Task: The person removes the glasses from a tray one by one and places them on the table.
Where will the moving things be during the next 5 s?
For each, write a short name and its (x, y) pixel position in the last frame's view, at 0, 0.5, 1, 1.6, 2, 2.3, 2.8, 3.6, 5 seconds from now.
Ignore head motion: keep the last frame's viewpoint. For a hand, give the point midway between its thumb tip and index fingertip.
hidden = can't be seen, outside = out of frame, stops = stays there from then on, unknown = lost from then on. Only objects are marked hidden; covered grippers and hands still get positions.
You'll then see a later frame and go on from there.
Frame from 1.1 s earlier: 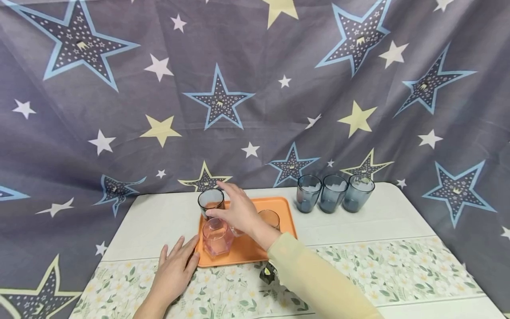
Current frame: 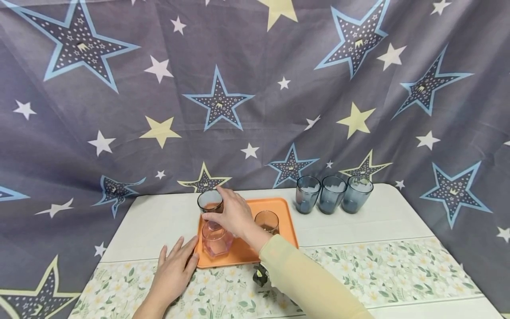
tall dark blue-gray glass: (210, 206) (210, 205) (211, 205) (212, 206) (212, 205) (212, 199) (216, 189) (243, 183) (313, 191)
right hand: (206, 198) (206, 198) (206, 199) (207, 200) (206, 198) (206, 193) (211, 181) (238, 172) (310, 180)

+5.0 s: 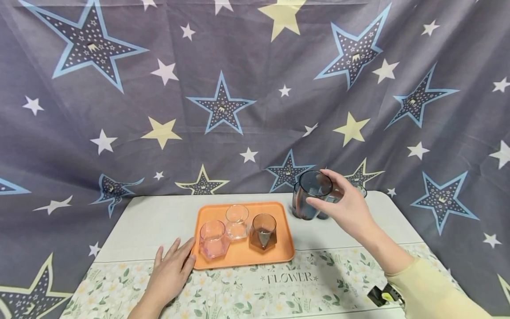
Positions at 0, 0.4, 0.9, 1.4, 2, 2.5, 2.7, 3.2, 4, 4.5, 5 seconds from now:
tall dark blue-gray glass: (312, 194) (328, 196) (347, 198) (362, 200) (380, 200) (386, 200) (384, 200) (378, 199) stops
right hand: (309, 183) (325, 184) (344, 186) (359, 187) (377, 187) (385, 187) (383, 187) (378, 188) stops

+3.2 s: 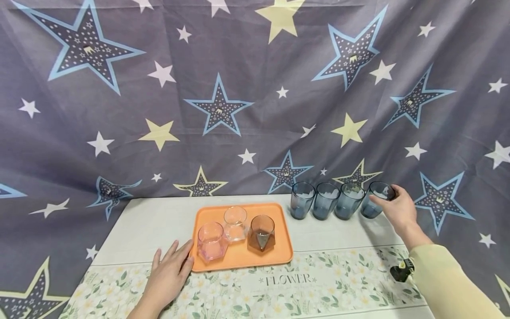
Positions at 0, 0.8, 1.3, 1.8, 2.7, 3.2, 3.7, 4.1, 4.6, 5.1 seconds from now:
right hand: (376, 189) (375, 190) (372, 191) (372, 189) (350, 183) (303, 192) (276, 203) (263, 210) (258, 220) (255, 223)

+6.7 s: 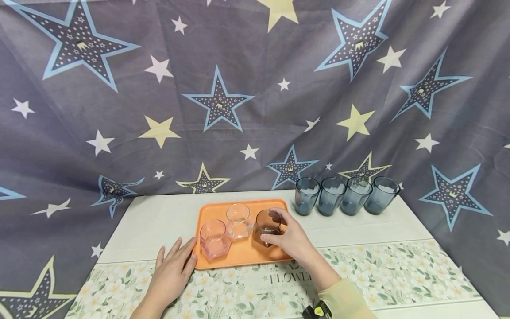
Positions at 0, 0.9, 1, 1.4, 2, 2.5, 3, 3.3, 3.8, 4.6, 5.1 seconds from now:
smoky gray faceted glass: (267, 229) (292, 220) (295, 220) (304, 221) (308, 223) stops
right hand: (260, 221) (284, 213) (288, 213) (298, 214) (302, 215) (304, 216) (304, 216) (304, 216) (305, 216) (307, 205) (288, 200)

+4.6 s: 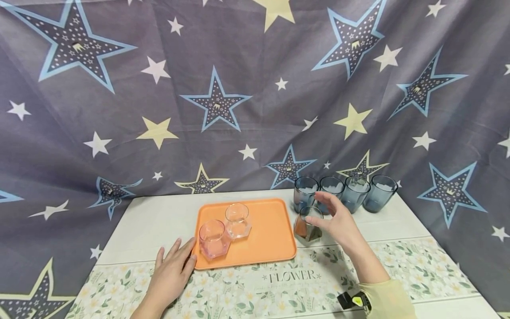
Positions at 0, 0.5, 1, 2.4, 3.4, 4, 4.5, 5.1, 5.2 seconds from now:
clear faceted glass: (237, 221) (237, 221) (237, 221) (237, 221) (238, 221) (239, 221) (241, 220) (252, 216) (253, 216)
right hand: (305, 204) (286, 200) (256, 205) (232, 210) (230, 213) (230, 215) (233, 213) (243, 209) (244, 209)

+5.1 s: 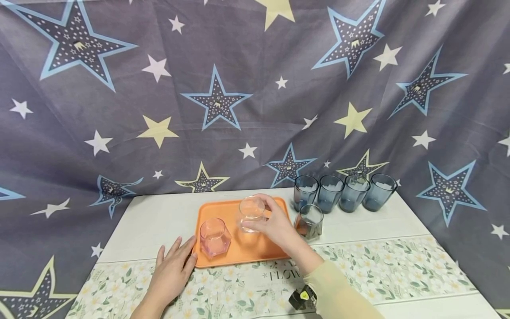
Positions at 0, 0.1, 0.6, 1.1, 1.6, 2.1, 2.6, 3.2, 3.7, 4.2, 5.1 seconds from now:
clear faceted glass: (252, 214) (253, 214) (264, 213) (284, 211) (308, 205) (329, 201) (342, 203) (342, 212) (340, 217) stops
right hand: (243, 208) (244, 207) (255, 206) (277, 204) (302, 199) (324, 193) (338, 195) (339, 204) (336, 207) stops

